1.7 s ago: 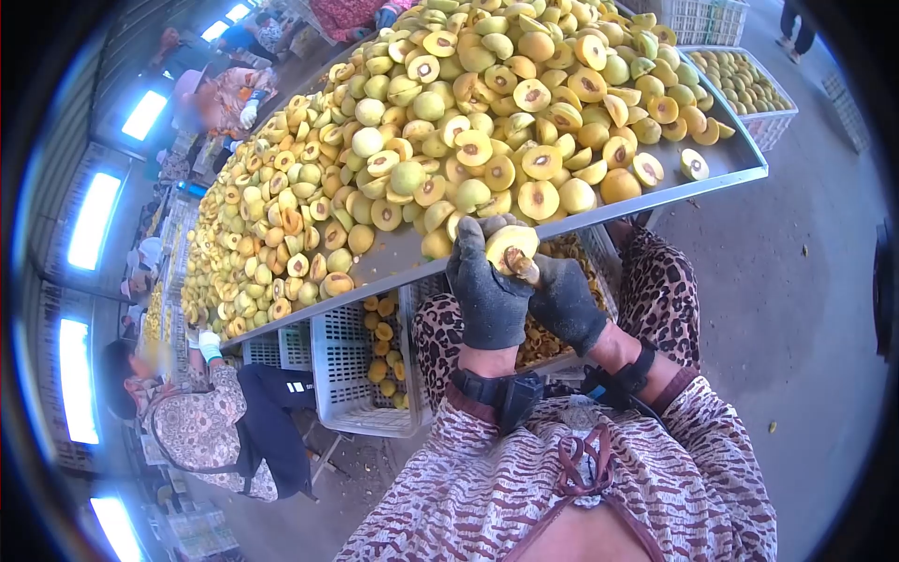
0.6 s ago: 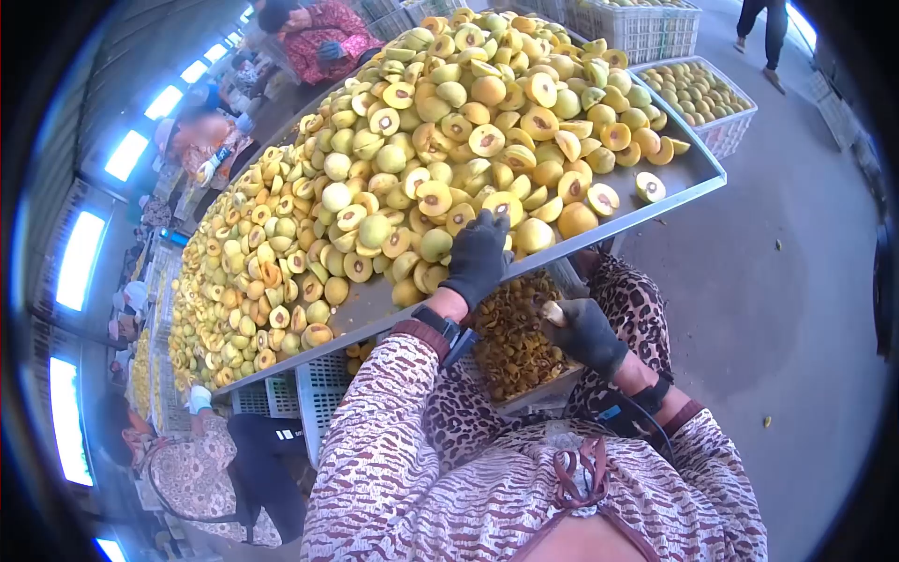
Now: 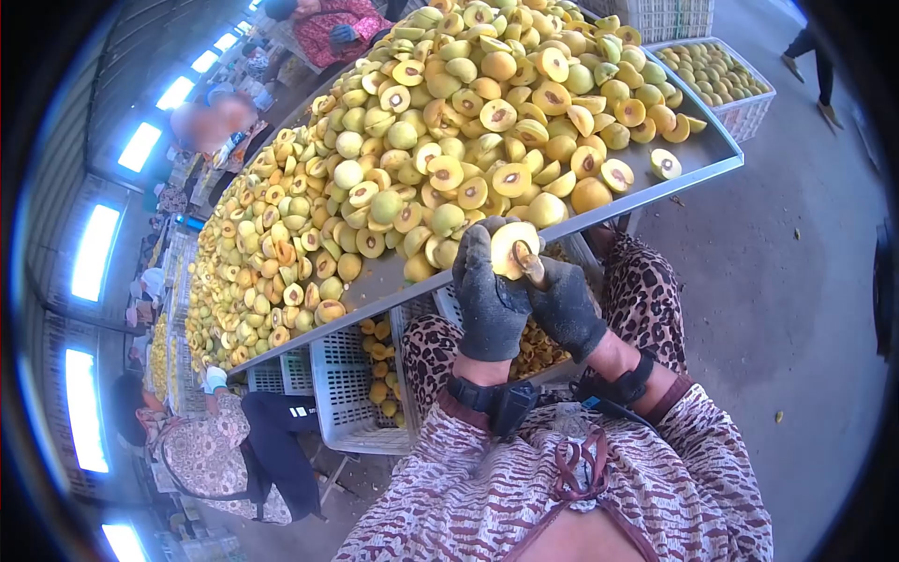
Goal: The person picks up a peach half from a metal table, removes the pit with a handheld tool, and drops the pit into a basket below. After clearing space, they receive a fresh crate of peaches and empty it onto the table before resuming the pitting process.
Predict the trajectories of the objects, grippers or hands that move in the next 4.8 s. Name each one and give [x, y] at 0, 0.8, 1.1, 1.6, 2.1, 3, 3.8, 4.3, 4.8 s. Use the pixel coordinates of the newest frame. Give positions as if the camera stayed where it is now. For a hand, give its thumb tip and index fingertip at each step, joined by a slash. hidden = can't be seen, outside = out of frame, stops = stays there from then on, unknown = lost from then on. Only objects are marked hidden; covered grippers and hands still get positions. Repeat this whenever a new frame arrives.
wooden-handled pitting tool: [531, 266] [524, 285] [541, 265] [482, 242] [497, 281] [485, 299] [465, 356] [530, 310] [480, 320]
yellow peach half: [428, 155] [428, 155] [414, 152] [441, 250] [448, 274] [451, 282] [318, 363] hidden hidden
peach pit with yellow flesh: hidden hidden hidden [447, 252] [456, 275] hidden [458, 366] hidden hidden
left hand: [476, 238]/[504, 225] [376, 207]/[360, 201] [412, 155]/[404, 151] [421, 260]/[435, 230] [420, 274]/[450, 247] [411, 268]/[456, 265] [288, 361]/[317, 349] [422, 371]/[417, 364] [338, 311]/[339, 307]
right hand: [516, 275]/[520, 277] [527, 294]/[533, 299] [524, 284]/[529, 283] [460, 259]/[465, 268] [491, 295]/[496, 294] [467, 317]/[461, 305] [474, 353]/[471, 348] [524, 322]/[535, 322] [474, 329]/[480, 323]

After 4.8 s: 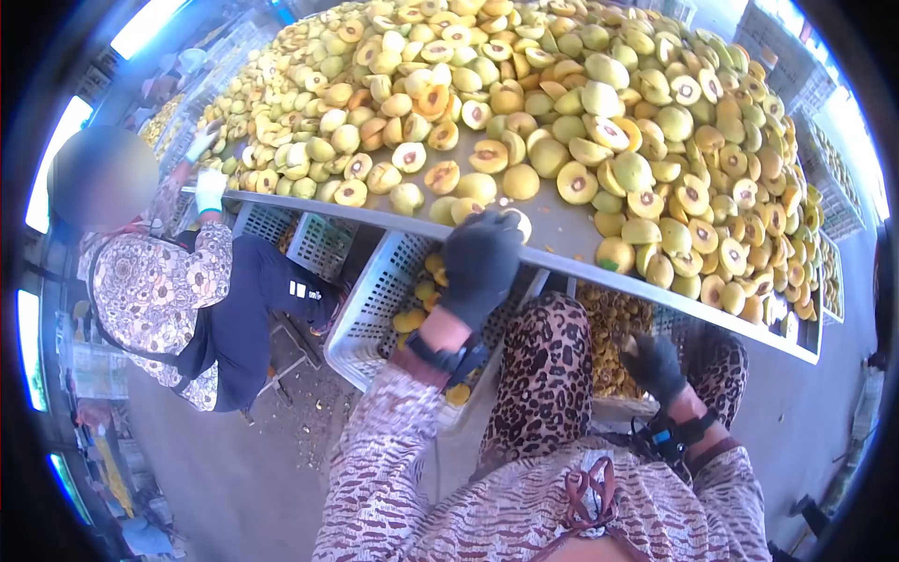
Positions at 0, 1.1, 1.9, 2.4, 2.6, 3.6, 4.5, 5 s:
wooden-handled pitting tool: [631, 344] [680, 353] [653, 279] [660, 313] [674, 326] [669, 357] [675, 316] [670, 330]
yellow peach half: [513, 225] [636, 168] [627, 251] [648, 287] [664, 297] hidden hidden hidden
yellow peach half: [521, 181] [521, 181] [521, 181] [521, 181] [521, 181] [529, 177] [660, 303] [642, 309]
left hand: [511, 234]/[510, 228] [645, 194]/[633, 154] [618, 237]/[634, 228] [648, 261]/[671, 272] [664, 264]/[687, 286] [552, 190]/[532, 168] [654, 296]/[655, 273] [628, 286]/[652, 285]
right hand: [620, 349]/[627, 347] [658, 358]/[664, 356] [651, 301]/[647, 302] [651, 329]/[657, 319] [667, 345]/[672, 334] [665, 374]/[670, 371] [669, 329]/[658, 332] [666, 350]/[668, 348]

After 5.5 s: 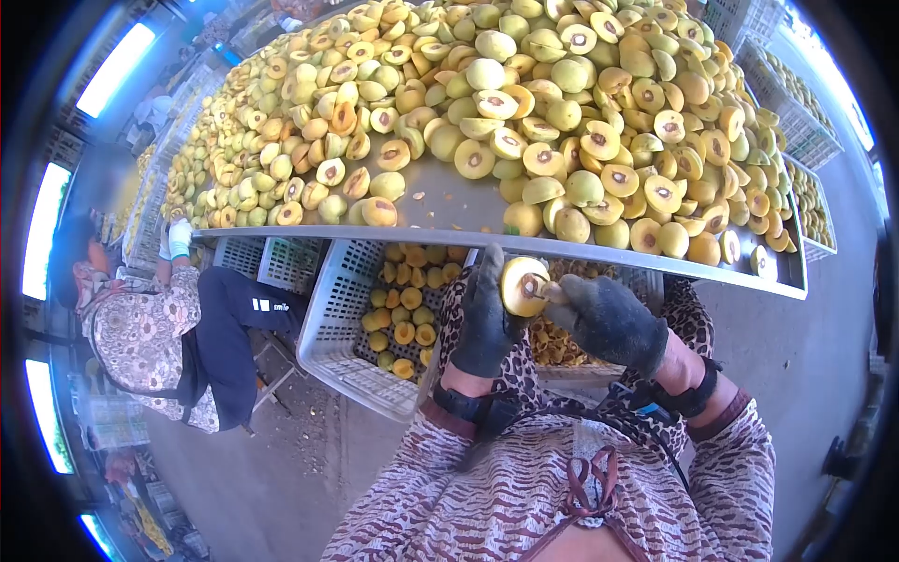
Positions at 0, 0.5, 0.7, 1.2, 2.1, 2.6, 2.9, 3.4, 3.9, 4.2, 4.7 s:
wooden-handled pitting tool: [549, 291] [553, 293] [534, 309] [565, 329] [604, 318] [554, 296] [560, 296] [557, 297] [559, 298] [563, 313] [584, 308]
yellow peach half: [524, 285] [529, 277] [520, 284] [580, 309] hidden hidden hidden hidden hidden hidden hidden
yellow peach half: [393, 155] [393, 155] [393, 155] [393, 155] [388, 146] [535, 265] [537, 273] [541, 277] [553, 279] [560, 290] [413, 269]
left hand: [489, 258]/[518, 257] [496, 247]/[538, 264] [462, 255]/[516, 253] [541, 255]/[572, 274] [401, 173]/[382, 156] [493, 255]/[528, 232] [516, 265]/[528, 237] [509, 259]/[531, 242] [517, 252]/[547, 252] [528, 248]/[559, 269] [371, 232]/[407, 241]
right hand: [551, 312]/[566, 304] [550, 321]/[553, 317] [529, 328]/[520, 322] [561, 345]/[535, 328] [596, 332]/[604, 337] [547, 316]/[554, 317] [554, 309]/[564, 314] [548, 313]/[555, 318] [550, 311]/[553, 310] [559, 327]/[553, 327] [575, 348]/[571, 328]

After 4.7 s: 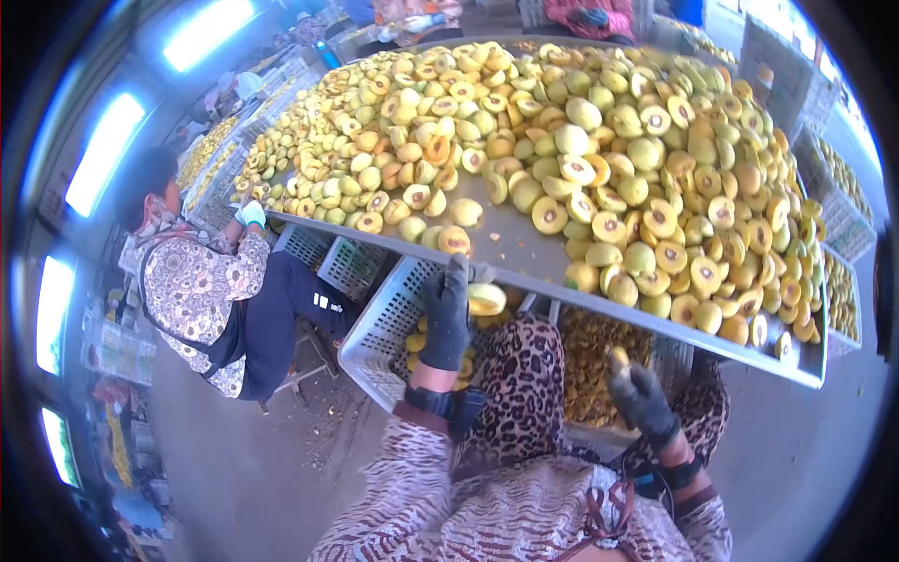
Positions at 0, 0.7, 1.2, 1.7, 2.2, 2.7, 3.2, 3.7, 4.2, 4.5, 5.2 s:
wooden-handled pitting tool: [620, 365] [609, 351] [599, 339] [605, 340] [595, 353] [597, 397] [568, 387] [563, 389] [607, 375] [614, 361] [598, 357]
yellow peach half: [465, 212] [484, 186] [571, 300] [598, 312] [613, 333] [636, 383] [598, 371] [527, 342] hidden hidden hidden
orange-yellow peach half: [452, 242] [452, 242] [452, 242] [452, 242] [452, 242] [452, 242] [452, 242] [452, 242] [480, 234] [538, 257] [586, 343]
peach pit with yellow flesh: hidden hidden [573, 303] hidden hidden hidden hidden [577, 397] hidden hidden hidden
left hand: [457, 257]/[484, 273] [485, 190]/[487, 187] [541, 282]/[571, 273] [573, 294]/[600, 286] [589, 298]/[612, 312] [640, 347]/[633, 356] [582, 322]/[596, 351] [476, 300]/[516, 326] [480, 244]/[468, 236] [515, 248]/[542, 250] [573, 299]/[594, 324]
right hand: [604, 399]/[604, 381] [673, 342]/[646, 337] [585, 354]/[584, 352] [586, 353]/[579, 340] [575, 350]/[579, 349] [568, 412]/[561, 371] [551, 408]/[541, 379] [558, 408]/[553, 397] [601, 379]/[606, 382] [596, 377]/[598, 379] [593, 366]/[593, 370]

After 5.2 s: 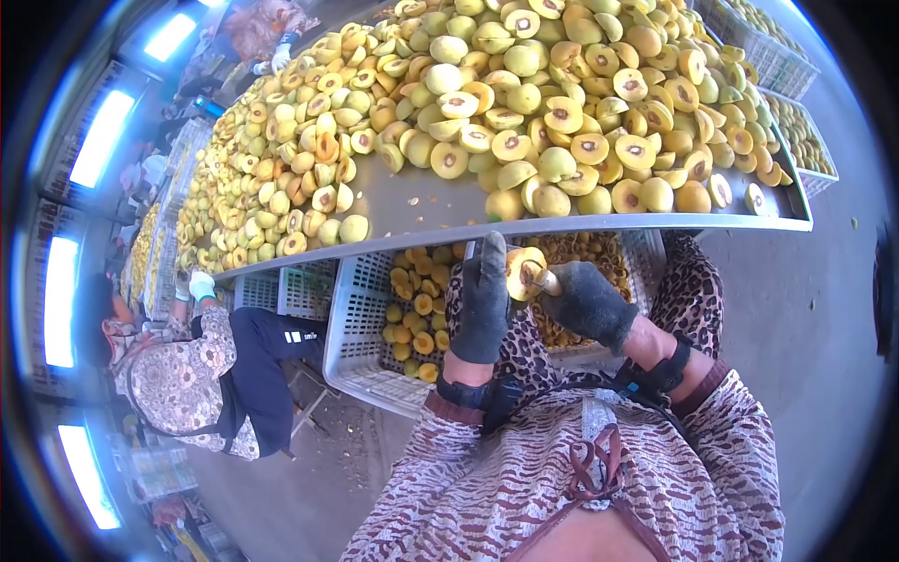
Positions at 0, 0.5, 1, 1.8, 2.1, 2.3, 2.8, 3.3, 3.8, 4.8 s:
wooden-handled pitting tool: [545, 281] [568, 294] [588, 295] [614, 282] [631, 268] [604, 274] [584, 278] [589, 263] [620, 255] [604, 277]
orange-yellow peach half: [524, 273] [553, 281] [585, 267] [656, 246] [594, 228] [455, 248] hidden hidden hidden hidden
greenish-yellow peach half: [449, 160] [449, 160] [449, 160] [449, 160] [449, 160] [449, 160] [441, 161] [523, 210] [590, 228] [622, 250]
left hand: [485, 235]/[525, 250] [528, 252]/[553, 272] [549, 234]/[583, 239] [652, 204]/[649, 229] [573, 188]/[586, 203] [434, 193]/[432, 206] [458, 167]/[429, 158] [530, 215]/[516, 193] [593, 226]/[588, 209] [609, 217]/[624, 227]
right hand: [543, 293]/[547, 295] [563, 305]/[572, 305] [566, 317]/[556, 311] [612, 305]/[588, 280] [619, 285]/[614, 282] [591, 295]/[590, 297] [569, 298]/[569, 299] [563, 280]/[561, 275] [610, 266]/[608, 260] [589, 273]/[577, 274]

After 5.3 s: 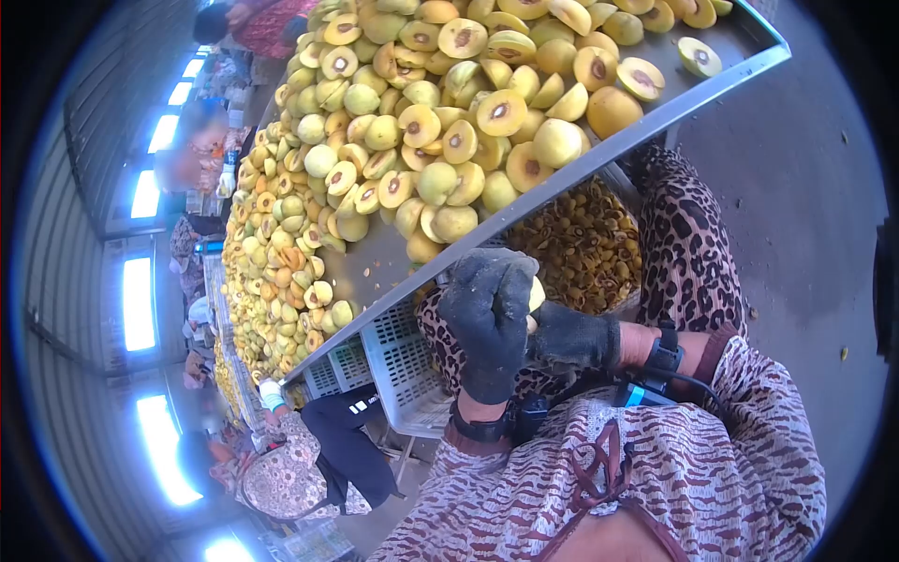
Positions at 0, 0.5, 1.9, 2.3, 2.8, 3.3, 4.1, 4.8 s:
wooden-handled pitting tool: [530, 323] [525, 284] [513, 268] [522, 275] [533, 320] [516, 336] [506, 332] [526, 286]
greenish-yellow peach half: [535, 292] [378, 338] hidden hidden hidden hidden hidden hidden
yellow peach half: [341, 178] [341, 178] [483, 252] [499, 265] [528, 305] [487, 326] [463, 314] [387, 334]
left hand: [525, 265]/[524, 267] [335, 323]/[346, 311] [490, 241]/[476, 225] [463, 256]/[490, 237] [510, 273]/[518, 276] [437, 294]/[487, 307] [401, 292]/[445, 294] [336, 325]/[352, 316]
right hand: [499, 345]/[476, 314] [516, 332]/[514, 336] [495, 284]/[495, 289] [508, 276]/[513, 288] [521, 335]/[510, 334] [500, 365]/[462, 305] [480, 349]/[451, 310] [523, 324]/[531, 325]

